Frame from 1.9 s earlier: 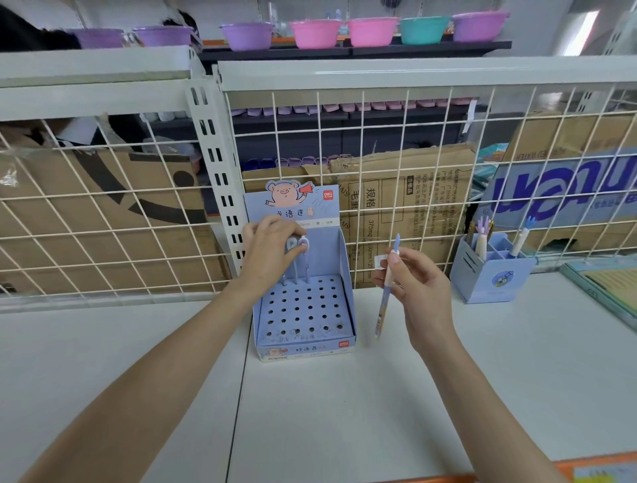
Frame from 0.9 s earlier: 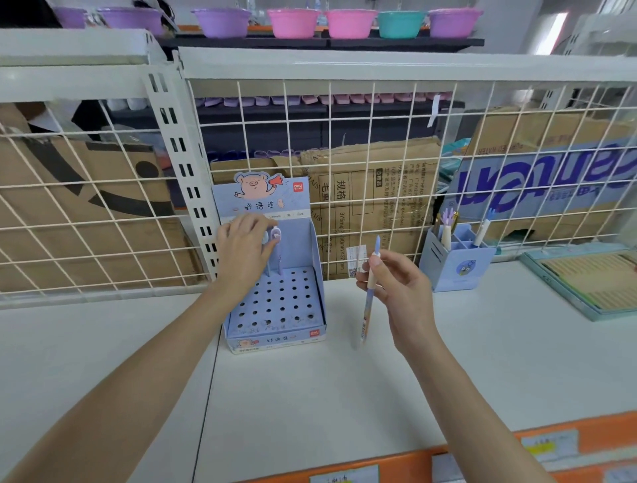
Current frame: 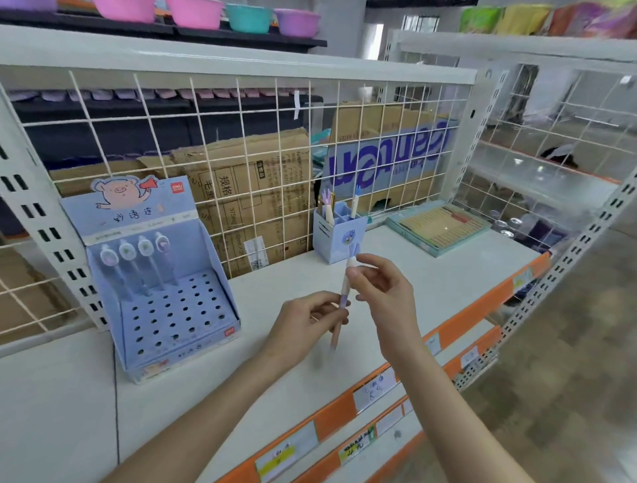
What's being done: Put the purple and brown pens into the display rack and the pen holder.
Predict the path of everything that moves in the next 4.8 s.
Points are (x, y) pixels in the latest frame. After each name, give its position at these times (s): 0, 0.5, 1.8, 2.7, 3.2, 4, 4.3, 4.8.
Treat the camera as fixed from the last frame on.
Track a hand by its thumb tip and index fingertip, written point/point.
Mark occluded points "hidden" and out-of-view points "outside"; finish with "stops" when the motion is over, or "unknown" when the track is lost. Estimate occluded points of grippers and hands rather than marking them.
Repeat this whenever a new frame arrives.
brown and white pen with blue tip: (343, 297) (381, 224) (360, 212) stops
left hand: (343, 311)/(350, 305) (360, 235)/(353, 221) (344, 258)/(346, 221) (328, 263)/(316, 237) (339, 254)/(327, 238) (308, 271)/(308, 259) (195, 372)/(179, 344) unknown
right hand: (350, 271)/(353, 259) (393, 209)/(393, 202) (359, 215)/(359, 204) (373, 242)/(377, 226) (370, 240)/(370, 228) (339, 267)/(328, 256) (246, 347)/(221, 318) outside

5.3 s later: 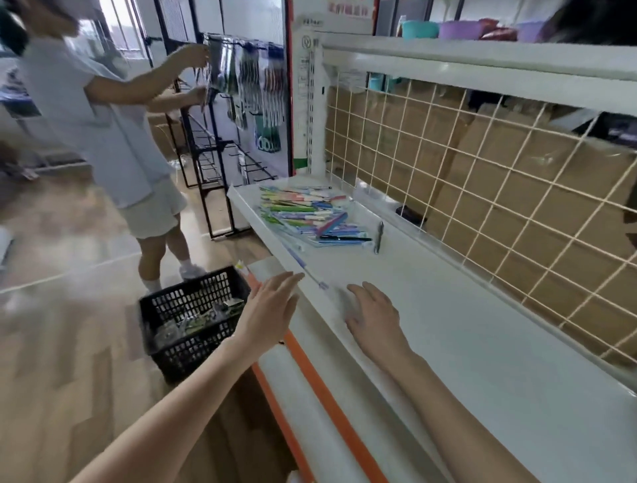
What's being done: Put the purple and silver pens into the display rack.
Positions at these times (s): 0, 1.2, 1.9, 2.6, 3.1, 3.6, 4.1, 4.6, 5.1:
purple and white pen with pronged top: hidden (324, 217) (325, 223) (426, 295) (636, 387) outside outside outside outside
silver-grey pen with oval topper: hidden (342, 255) (373, 240) (489, 338) outside outside outside outside outside
left hand: (295, 292)/(303, 269) (322, 219)/(330, 213) (329, 206)/(333, 200) (434, 274)/(444, 269) outside outside outside outside outside
right hand: (348, 312)/(348, 281) (370, 249)/(364, 243) (388, 240)/(390, 233) (517, 324)/(558, 322) outside outside outside outside outside

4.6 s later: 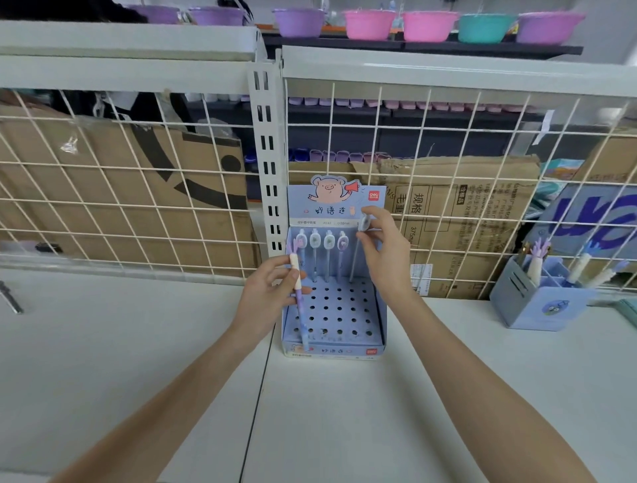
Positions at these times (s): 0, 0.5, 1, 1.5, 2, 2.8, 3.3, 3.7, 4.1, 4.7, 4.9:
purple and white pen with pronged top: (299, 292) (296, 288) (299, 288) (304, 290) (305, 291) (484, 300) (531, 226) (536, 256) (536, 273) stops
left hand: (297, 271)/(299, 258) (293, 265)/(296, 252) (298, 266)/(300, 254) (302, 267)/(305, 254) (303, 269)/(306, 257) (497, 281)/(499, 265) (535, 220)/(539, 206) (549, 250)/(546, 236) (548, 277)/(545, 246) (513, 308)/(501, 264) (458, 329)/(434, 288)
right hand: (363, 236)/(359, 213) (362, 239)/(360, 217) (357, 250)/(357, 235) (359, 247)/(360, 238) (355, 263)/(366, 226) (481, 332)/(484, 334) (579, 311)/(591, 281) (574, 317)/(577, 284) (570, 321)/(578, 285) (571, 326)/(586, 287) (511, 339)/(512, 298)

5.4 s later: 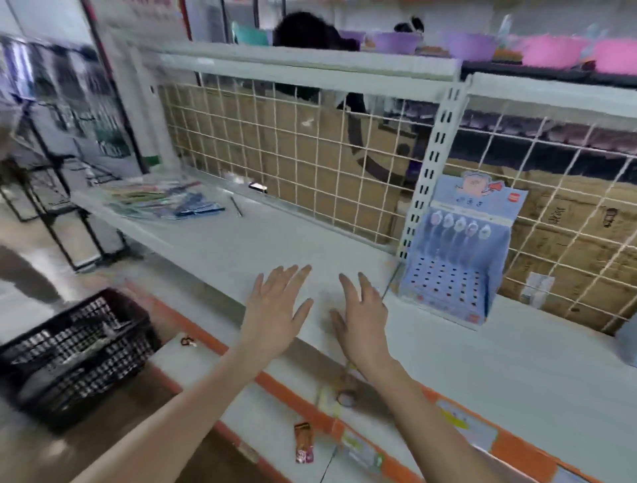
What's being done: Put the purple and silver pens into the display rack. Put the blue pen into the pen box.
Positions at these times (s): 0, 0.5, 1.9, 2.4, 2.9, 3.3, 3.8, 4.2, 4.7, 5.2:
pale mint pen with oval topper: hidden hidden (164, 217) (184, 196) (256, 212) (378, 231) (482, 241) (493, 232) (497, 242) (491, 250)
blue pen: hidden (175, 208) (191, 208) (208, 194) (276, 218) (399, 241) (529, 259) (532, 269) (543, 273) (547, 272)
left hand: (309, 298)/(304, 275) (176, 279)/(169, 264) (158, 213)/(163, 213) (184, 190)/(179, 185) (264, 209)/(263, 171) (385, 221)/(392, 195) (495, 225)/(499, 199) (501, 219)/(505, 198) (508, 228)/(507, 212) (494, 240)/(497, 223)
right hand: (335, 308)/(342, 272) (232, 277)/(234, 248) (212, 218)/(210, 216) (226, 208)/(223, 204) (300, 233)/(300, 227) (411, 257)/(413, 250) (517, 274)/(522, 267) (514, 282)/(520, 276) (522, 287)/(527, 280) (524, 286)/(533, 280)

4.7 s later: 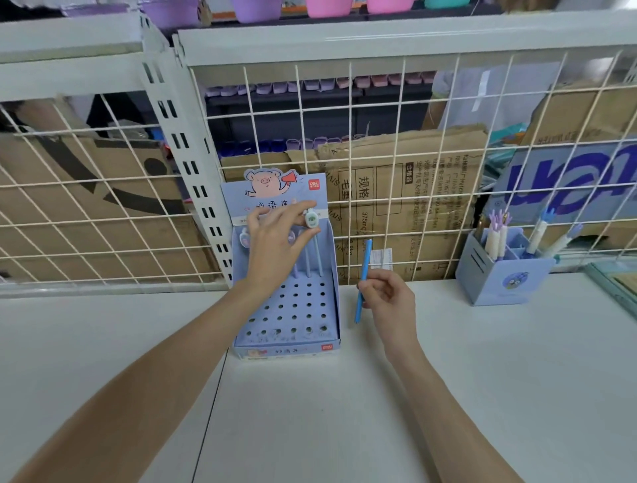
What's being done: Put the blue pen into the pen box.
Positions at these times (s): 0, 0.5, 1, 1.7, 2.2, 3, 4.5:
blue pen: (363, 281) (365, 279) (366, 280) (388, 287) (473, 386) outside outside
left hand: (319, 225)/(313, 203) (315, 239)/(313, 217) (315, 237)/(311, 223) (312, 249)/(301, 223) (474, 329)/(481, 292) outside outside
right hand: (361, 283)/(363, 274) (363, 280)/(367, 273) (363, 281)/(367, 271) (385, 288)/(388, 278) (470, 386)/(472, 379) outside outside

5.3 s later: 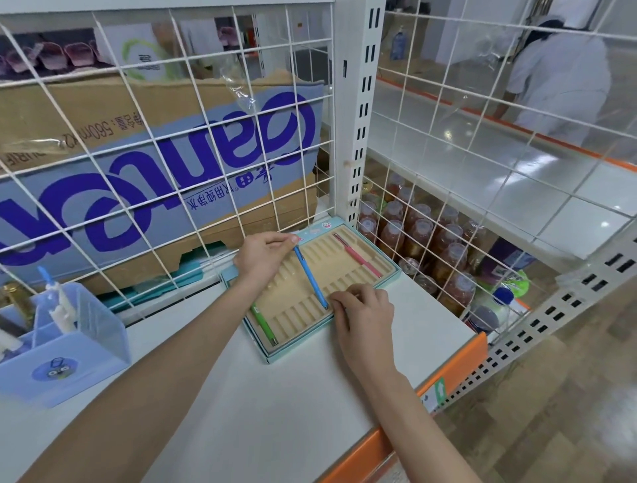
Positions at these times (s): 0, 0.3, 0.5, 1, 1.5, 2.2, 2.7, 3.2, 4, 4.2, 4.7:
blue pen: (310, 276) (310, 273) (312, 273) (314, 276) (314, 280) (314, 279) (312, 281) (310, 281) (308, 281) (289, 289) hidden
left hand: (298, 236)/(298, 237) (295, 233)/(292, 234) (293, 236)/(291, 238) (295, 244)/(295, 244) (298, 257)/(301, 252) (295, 261)/(300, 260) (289, 269)/(293, 266) (293, 358)/(287, 316) (273, 366)/(268, 310) (139, 426)/(141, 380) unknown
right hand: (337, 301)/(330, 300) (337, 302)/(329, 298) (339, 302)/(333, 297) (337, 299)/(330, 299) (331, 298)/(328, 303) (332, 299)/(328, 302) (332, 299)/(326, 304) (323, 307)/(327, 302) (327, 306)/(330, 287) (280, 346)/(279, 306) unknown

